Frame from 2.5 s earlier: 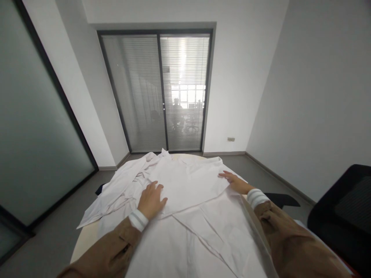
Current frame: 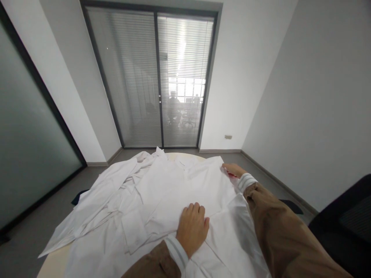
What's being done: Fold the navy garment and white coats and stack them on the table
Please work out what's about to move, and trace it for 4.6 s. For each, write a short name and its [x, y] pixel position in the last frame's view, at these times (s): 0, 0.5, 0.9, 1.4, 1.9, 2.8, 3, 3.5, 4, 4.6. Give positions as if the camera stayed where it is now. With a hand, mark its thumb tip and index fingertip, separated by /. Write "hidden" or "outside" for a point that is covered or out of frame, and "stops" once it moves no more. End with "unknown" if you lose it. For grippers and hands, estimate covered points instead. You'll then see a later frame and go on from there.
white coat: [188, 220] [189, 231] [186, 234] [186, 234] [185, 228] [189, 237] [187, 241] [186, 246] [188, 246] [187, 228]
left hand: [206, 219]/[204, 217] [203, 218]/[202, 218] [201, 219]/[202, 219] [197, 213]/[197, 212] [164, 194]/[163, 194] [164, 201]/[159, 188] [145, 196]/[139, 187] [133, 213]/[136, 194] [147, 205]/[147, 188] [176, 183]/[176, 173]

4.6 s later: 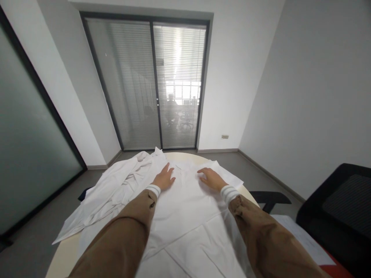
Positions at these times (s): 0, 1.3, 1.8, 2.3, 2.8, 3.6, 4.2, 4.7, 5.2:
white coat: [184, 216] [184, 209] [185, 211] [184, 211] [183, 211] [175, 213] [173, 218] [180, 221] [182, 223]
left hand: [174, 178]/[174, 169] [171, 169]/[172, 163] [170, 166]/[174, 164] [171, 166]/[173, 165] [174, 172]/[177, 171] [159, 170]/[157, 163] [155, 175]/[154, 174] [175, 180]/[175, 179] [174, 203]/[172, 193]
right hand: [201, 178]/[198, 173] [193, 166]/[190, 161] [198, 164]/[193, 163] [194, 168]/[191, 165] [191, 171]/[191, 169] [179, 176]/[182, 170] [177, 178]/[180, 171] [178, 179]/[181, 168] [182, 180]/[177, 170]

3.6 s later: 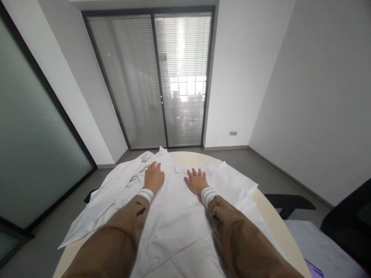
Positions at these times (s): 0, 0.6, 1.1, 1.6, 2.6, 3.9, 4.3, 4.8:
white coat: [181, 219] [179, 225] [186, 228] [188, 232] [193, 240] [191, 241] [199, 260] [200, 255]
left hand: [163, 172]/[161, 164] [159, 178]/[158, 176] [180, 184]/[180, 182] [179, 210]/[177, 198] [190, 238]/[185, 238] [167, 220]/[165, 211] [168, 222]/[167, 215] [169, 221]/[166, 219]
right hand: [185, 178]/[188, 171] [182, 181]/[185, 173] [184, 182]/[186, 170] [188, 183]/[182, 172] [183, 177]/[183, 170] [183, 196]/[180, 186] [169, 241]/[167, 238] outside

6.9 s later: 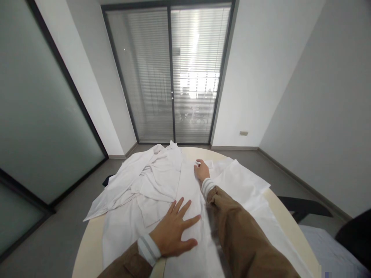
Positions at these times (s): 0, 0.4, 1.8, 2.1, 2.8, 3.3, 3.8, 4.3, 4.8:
white coat: [203, 218] [203, 218] [219, 236] [214, 235] [209, 232] [211, 237] [213, 244] [218, 250] [214, 241]
right hand: [195, 165]/[195, 160] [184, 173]/[185, 165] [239, 178]/[240, 173] [223, 178]/[222, 172] [207, 191]/[204, 186] [232, 234]/[239, 228] outside/[230, 251] outside [222, 205]/[220, 200]

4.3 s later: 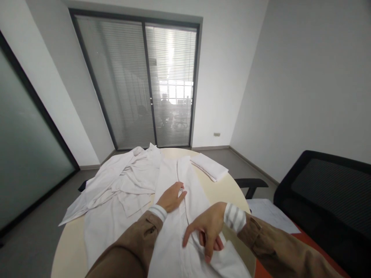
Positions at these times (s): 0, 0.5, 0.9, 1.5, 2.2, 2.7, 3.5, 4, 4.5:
white coat: [184, 212] [184, 212] [184, 206] [182, 196] [182, 197] [182, 202] [180, 195] stops
left hand: [184, 192]/[185, 188] [183, 193]/[185, 189] [184, 195]/[188, 188] [185, 198]/[187, 186] [180, 191]/[183, 182] [181, 190]/[184, 183] [180, 188]/[185, 183] [180, 188]/[181, 179] [180, 186]/[183, 179]
right hand: [218, 271]/[183, 247] [190, 185]/[189, 182] [191, 167]/[190, 164] [190, 155]/[188, 155] [185, 158]/[184, 157] [190, 167]/[193, 165] [184, 155]/[185, 156] [189, 154]/[188, 154] [190, 155]/[191, 154]

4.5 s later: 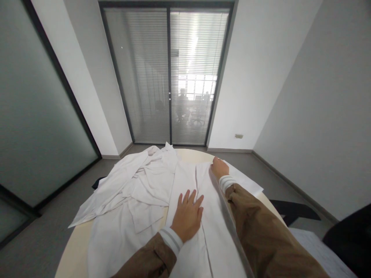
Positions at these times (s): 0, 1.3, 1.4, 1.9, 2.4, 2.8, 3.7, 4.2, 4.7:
white coat: [199, 217] [193, 219] [193, 220] [194, 229] [195, 233] [197, 240] [197, 242] [197, 247] [193, 252]
left hand: [201, 208]/[204, 197] [173, 174]/[175, 167] [174, 176]/[175, 166] [174, 193]/[177, 185] [187, 201]/[191, 193] outside outside outside [220, 269]/[219, 277]
right hand: [213, 164]/[214, 162] [204, 174]/[204, 165] [204, 179]/[204, 170] [212, 202]/[209, 193] [212, 197]/[211, 186] [214, 204]/[212, 198] [215, 202]/[214, 201] [218, 211]/[216, 204] [219, 230]/[221, 240]

